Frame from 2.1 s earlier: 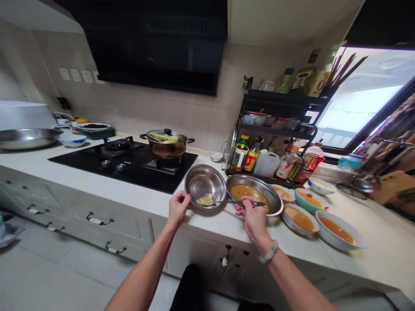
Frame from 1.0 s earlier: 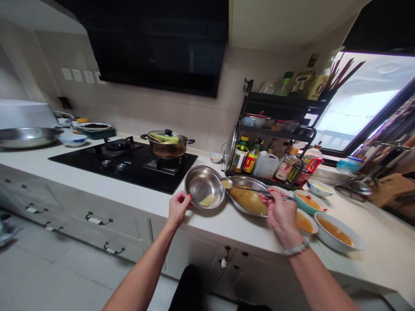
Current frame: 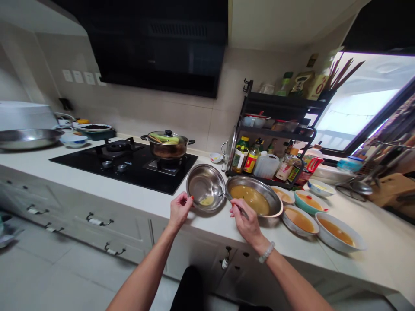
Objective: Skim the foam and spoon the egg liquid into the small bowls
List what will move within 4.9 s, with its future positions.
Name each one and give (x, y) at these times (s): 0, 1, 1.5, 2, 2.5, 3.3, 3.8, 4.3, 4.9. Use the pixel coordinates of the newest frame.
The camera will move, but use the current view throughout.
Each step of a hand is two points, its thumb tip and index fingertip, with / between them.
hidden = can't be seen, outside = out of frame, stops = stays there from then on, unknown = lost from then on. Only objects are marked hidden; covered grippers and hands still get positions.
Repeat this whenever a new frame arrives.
long-handled metal ladle: (228, 198) (251, 194) (276, 209) (295, 217) (338, 244) (311, 226) (295, 214) (285, 206) (268, 188)
left hand: (193, 197)/(188, 205) (192, 195)/(188, 203) (193, 194)/(189, 201) (188, 194)/(187, 200) (282, 253)/(280, 250) (317, 228)/(306, 228) (292, 207)/(291, 207) (278, 198)/(279, 196) (261, 181)/(259, 180)
right hand: (232, 208)/(229, 205) (266, 193)/(268, 192) (282, 217)/(278, 212) (322, 224)/(318, 224) (346, 255)/(336, 248) (348, 260)/(343, 243) (322, 244)/(316, 251) (324, 244)/(317, 251) (325, 245)/(318, 252)

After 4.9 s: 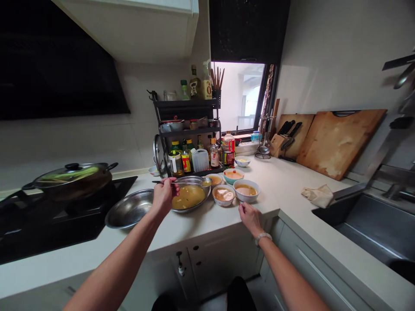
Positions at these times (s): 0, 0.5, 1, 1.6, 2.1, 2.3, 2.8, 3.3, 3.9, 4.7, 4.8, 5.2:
long-handled metal ladle: (183, 183) (171, 194) (196, 188) (203, 192) (199, 190) (189, 188) (174, 192) (194, 190) (202, 194) (188, 187) (181, 188) (176, 193)
left hand: (173, 180)/(175, 179) (168, 200)/(170, 199) (188, 188)/(190, 187) (196, 189)/(197, 188) (189, 187)/(190, 185) (179, 185)/(180, 183) (170, 197)/(172, 195) (186, 190)/(188, 191) (194, 192)/(196, 190) (176, 186)/(177, 184) (171, 187)/(172, 184) (171, 200)/(174, 198)

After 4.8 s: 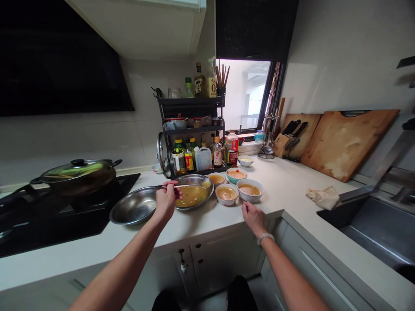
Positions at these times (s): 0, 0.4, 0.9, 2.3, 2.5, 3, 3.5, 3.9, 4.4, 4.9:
long-handled metal ladle: (185, 186) (180, 191) (201, 188) (188, 186) (179, 189) (181, 190) (211, 196) (206, 193) (199, 187) (182, 190)
left hand: (175, 185)/(176, 182) (175, 198)/(178, 196) (193, 188)/(196, 188) (177, 185)/(178, 183) (172, 189)/(174, 188) (175, 194)/(178, 192) (207, 198)/(210, 198) (199, 190)/(199, 188) (187, 185)/(187, 183) (177, 194)/(180, 193)

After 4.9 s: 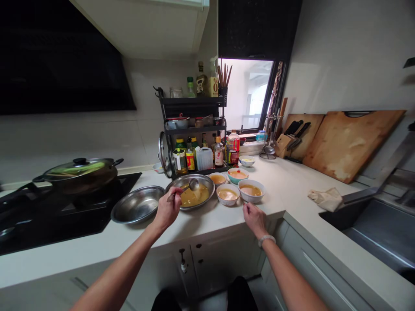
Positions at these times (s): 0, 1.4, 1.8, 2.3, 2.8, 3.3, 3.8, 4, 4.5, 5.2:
long-handled metal ladle: (184, 190) (206, 190) (190, 186) (188, 191) (214, 195) (204, 191) (185, 186) (181, 189) (193, 187) (202, 190)
left hand: (178, 194)/(181, 193) (198, 187)/(198, 186) (181, 185)/(182, 183) (185, 197)/(187, 194) (211, 199)/(213, 198) (196, 188)/(197, 186) (177, 184)/(179, 183) (176, 190)/(179, 189) (186, 189)/(188, 188) unknown
right hand: (245, 205)/(245, 212) (234, 197)/(233, 197) stops

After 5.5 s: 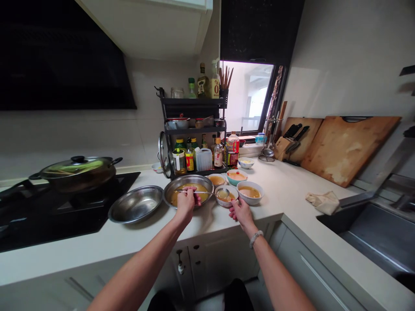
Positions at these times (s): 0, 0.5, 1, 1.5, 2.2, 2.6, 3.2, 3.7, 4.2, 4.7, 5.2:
long-handled metal ladle: (204, 192) (182, 191) (189, 191) (214, 197) (206, 191) (191, 188) (182, 192) (213, 196) (207, 194) stops
left hand: (194, 189)/(195, 188) (176, 191)/(177, 190) (184, 195)/(186, 194) (209, 198)/(213, 198) (196, 189)/(197, 187) (179, 187)/(179, 185) (178, 197)/(180, 195) (211, 198)/(214, 198) (198, 191)/(200, 190) stops

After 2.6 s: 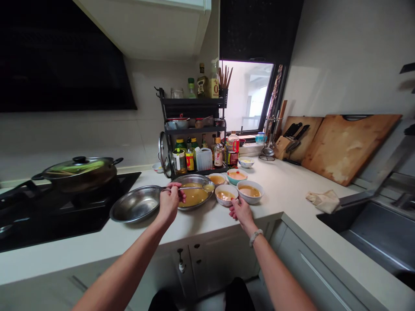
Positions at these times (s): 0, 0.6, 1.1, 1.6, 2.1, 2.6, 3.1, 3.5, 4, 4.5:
long-handled metal ladle: (191, 187) (182, 191) (213, 195) (207, 193) (205, 191) (206, 190) (184, 187) (179, 191) (197, 191) (213, 195)
left hand: (179, 187)/(180, 185) (179, 196)/(180, 194) (211, 198)/(214, 197) (198, 190)/(200, 189) (198, 188)/(199, 187) (198, 187)/(199, 186) (176, 186)/(176, 184) (174, 197)/(178, 195) (190, 191)/(193, 191) (209, 194)/(212, 195)

